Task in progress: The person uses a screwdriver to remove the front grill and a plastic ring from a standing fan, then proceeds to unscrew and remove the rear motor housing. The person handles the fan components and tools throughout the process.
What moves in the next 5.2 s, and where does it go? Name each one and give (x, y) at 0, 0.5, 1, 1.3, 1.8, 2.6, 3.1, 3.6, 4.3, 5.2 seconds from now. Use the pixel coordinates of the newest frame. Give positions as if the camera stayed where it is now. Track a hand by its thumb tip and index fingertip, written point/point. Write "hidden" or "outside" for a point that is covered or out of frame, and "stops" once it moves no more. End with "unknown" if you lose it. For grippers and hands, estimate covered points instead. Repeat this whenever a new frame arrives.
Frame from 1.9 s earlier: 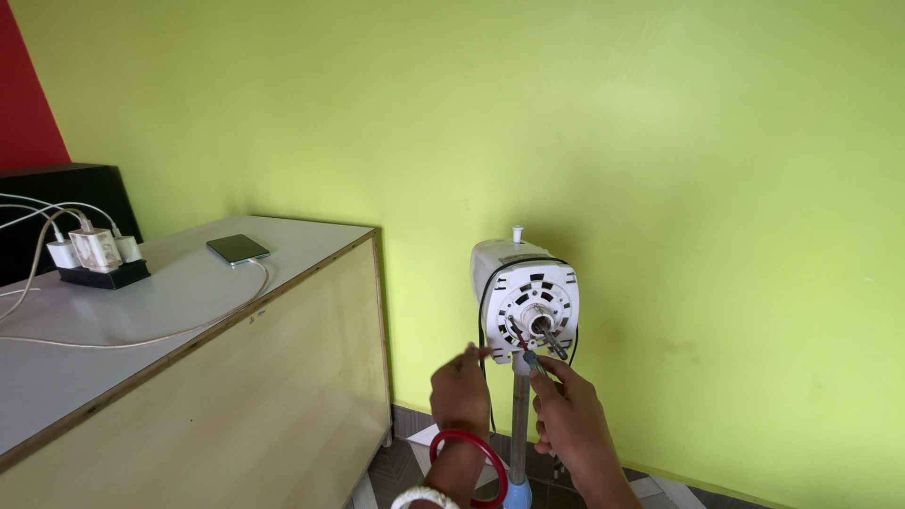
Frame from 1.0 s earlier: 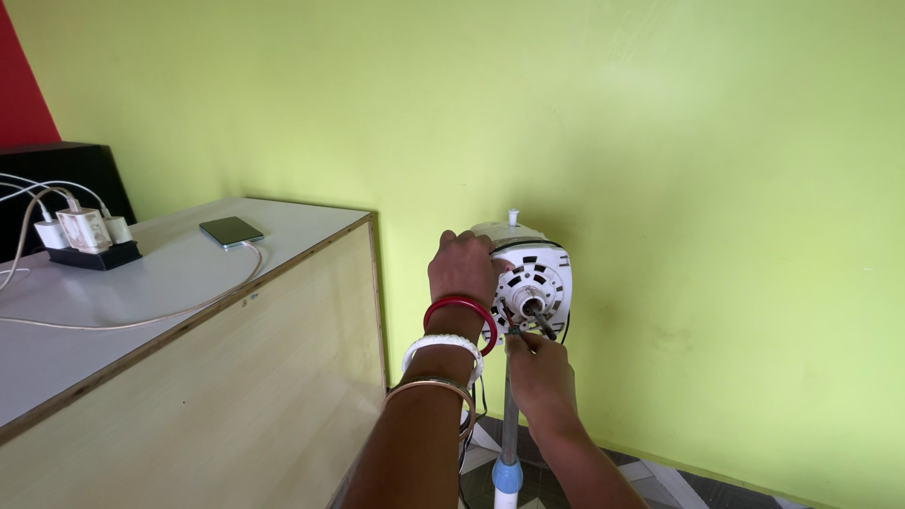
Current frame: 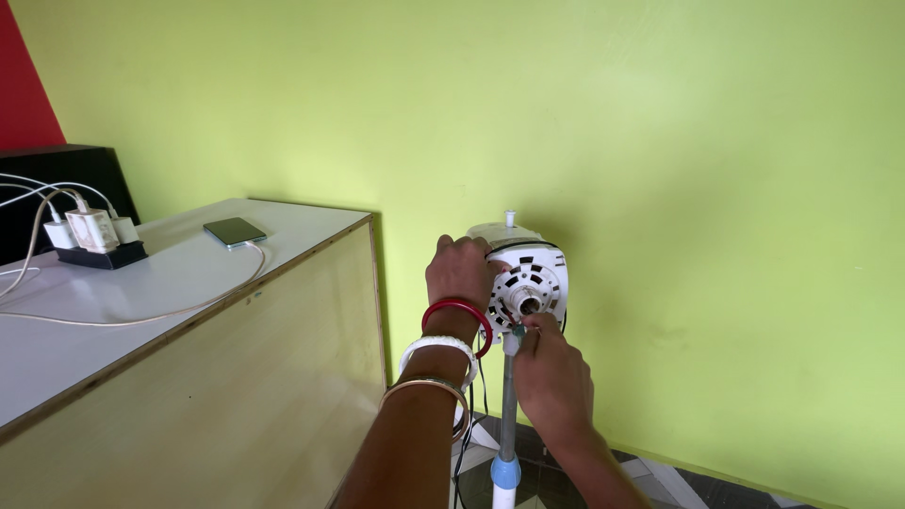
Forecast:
left hand: (507, 268)/(485, 262) (507, 265)/(487, 257) (503, 307)/(495, 326) (523, 315)/(529, 343) (493, 306)/(502, 336) (528, 317)/(529, 353) (526, 325)/(531, 359) (529, 332)/(539, 363) (537, 334)/(546, 364) (534, 338)/(544, 368)
right hand: (527, 335)/(529, 330) (523, 362)/(520, 342) (537, 363)/(520, 338) (526, 351)/(541, 321) (540, 345)/(555, 325) (542, 368)/(537, 351) (540, 367)/(536, 353) (553, 370)/(539, 358) (550, 375)/(552, 353) (555, 375)/(554, 351)

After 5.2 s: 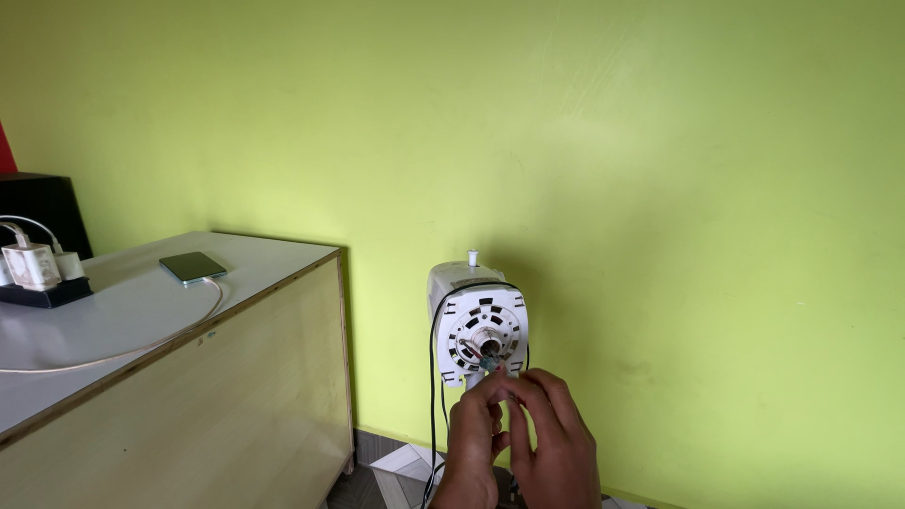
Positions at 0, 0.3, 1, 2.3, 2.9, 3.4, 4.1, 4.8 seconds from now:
green tester screwdriver with red cap: (493, 368) (500, 364) (500, 367) (506, 380) (508, 377) (502, 378) (461, 421) (441, 416)
left hand: (500, 367)/(509, 396) (506, 370)/(515, 400) (501, 369)/(511, 390) (506, 368)/(536, 388) (511, 366)/(519, 395) (505, 368)/(520, 394) (460, 396)/(470, 430) (435, 395)/(450, 421)
right hand: (517, 403)/(515, 380) (517, 393)/(517, 386) (515, 396)/(514, 376) (519, 411)/(515, 397) (514, 417)/(521, 393) (510, 415)/(508, 395) (486, 352)/(496, 342) (477, 340)/(490, 335)

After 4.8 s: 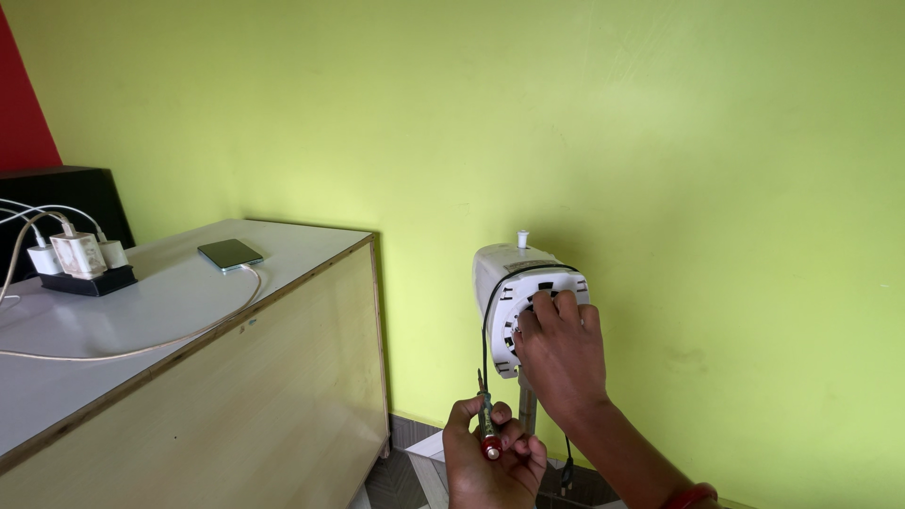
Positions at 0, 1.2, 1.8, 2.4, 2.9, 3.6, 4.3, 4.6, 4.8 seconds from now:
green tester screwdriver with red cap: (485, 416) (485, 419) (486, 422) (489, 425) (480, 396) (527, 439) (580, 414) stops
left hand: (478, 393)/(496, 422) (477, 396)/(494, 424) (477, 400)/(497, 424) (479, 404)/(500, 427) (464, 386)/(502, 368) (509, 424)/(551, 418) (576, 402)/(601, 426) stops
right hand: (522, 334)/(536, 329) (536, 341)/(539, 326) (530, 336)/(540, 326) (530, 336)/(539, 326) (525, 382)/(534, 370) (544, 461)/(558, 442) (590, 457)/(598, 442) (584, 447)/(591, 435) (584, 446)/(594, 434)

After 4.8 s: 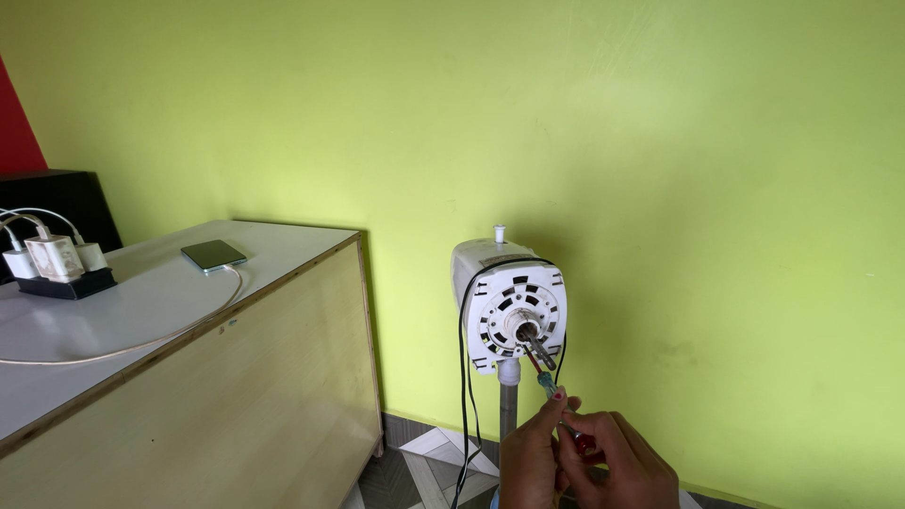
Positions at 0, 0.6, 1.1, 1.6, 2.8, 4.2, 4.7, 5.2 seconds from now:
green tester screwdriver with red cap: (554, 394) (553, 388) (555, 393) (554, 387) (544, 367) (553, 377) (552, 378) (548, 388)
left hand: (555, 389)/(577, 406) (554, 383)/(572, 402) (556, 386)/(577, 403) (555, 380)/(568, 403) (535, 357)/(548, 389) (547, 365)/(569, 388) (549, 369)/(572, 388) (548, 383)/(577, 396)
right hand: (561, 429)/(570, 417) (558, 426)/(569, 410) (561, 426)/(572, 410) (559, 418)/(573, 397) (559, 423)/(551, 376) (568, 413)/(565, 402) (570, 416)/(567, 403) (575, 451)/(567, 443)

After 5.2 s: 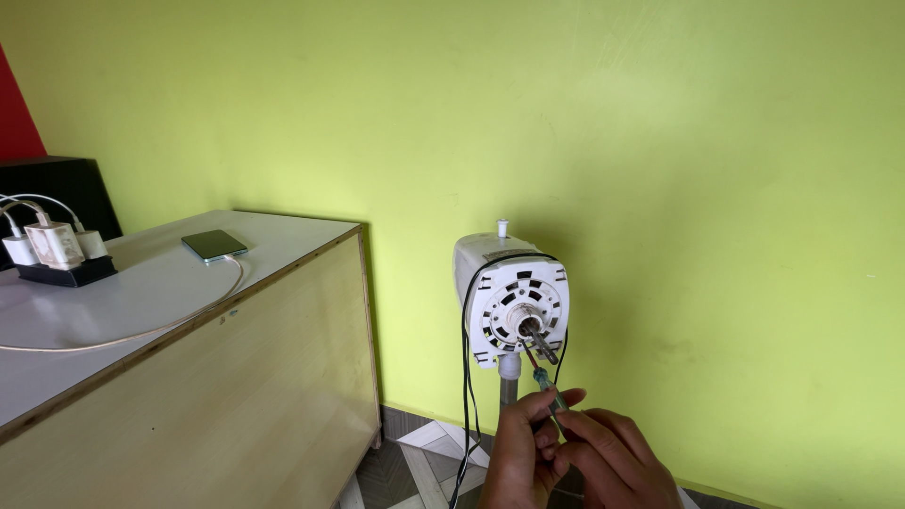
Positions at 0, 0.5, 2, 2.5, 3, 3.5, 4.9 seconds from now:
green tester screwdriver with red cap: (550, 392) (525, 416) (444, 454) (445, 459) (451, 457) (458, 453) (443, 337)
small dark screw: hidden hidden (525, 343) (528, 345) (533, 346) (490, 458) hidden
left hand: (550, 386)/(579, 400) (526, 410)/(568, 436) (440, 441)/(471, 432) (441, 447)/(470, 436) (444, 443)/(477, 433) (447, 443)/(479, 421) (446, 329)/(462, 349)
right hand: (577, 456)/(569, 448) (595, 408)/(593, 398) (523, 350)/(535, 353) (526, 351)/(536, 353) (533, 352)/(542, 352) (501, 466)/(502, 445) (561, 263)/(523, 304)

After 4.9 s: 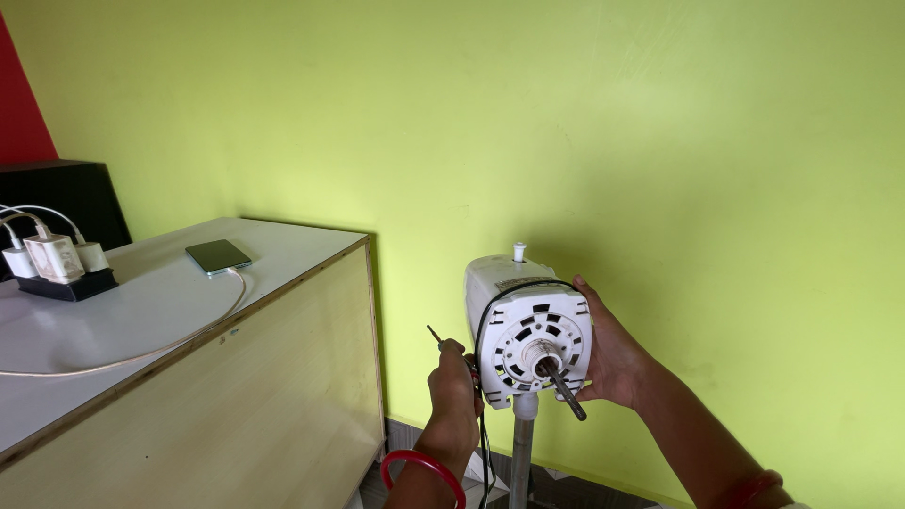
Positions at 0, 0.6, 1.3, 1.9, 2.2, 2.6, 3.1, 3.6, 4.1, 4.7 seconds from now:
green tester screwdriver with red cap: (452, 352) (449, 351) (452, 354) (451, 351) (454, 357) (439, 400) (428, 459) (408, 469) (395, 481) (433, 469)
white standing fan without blades: (530, 335) (532, 340) (531, 338) (531, 339) (530, 342) (528, 342) (528, 342) (534, 346) (545, 333) (574, 339)
left hand: (456, 344)/(472, 365) (456, 347)/(483, 379) (464, 353)/(489, 387) (462, 352)/(485, 382) (466, 355)/(486, 386) (431, 387)/(465, 375) (418, 441)/(446, 428) (401, 451)/(430, 426) (391, 462)/(422, 438) (429, 457)/(459, 441)
right hand: (582, 277)/(539, 319) (587, 287)/(546, 325) (591, 284)/(545, 324) (588, 289)/(545, 326) (591, 294)/(543, 329) (638, 341)/(618, 349) (768, 406)/(675, 372) (563, 379)/(586, 387) (585, 362)/(614, 386) (663, 350)/(671, 379)

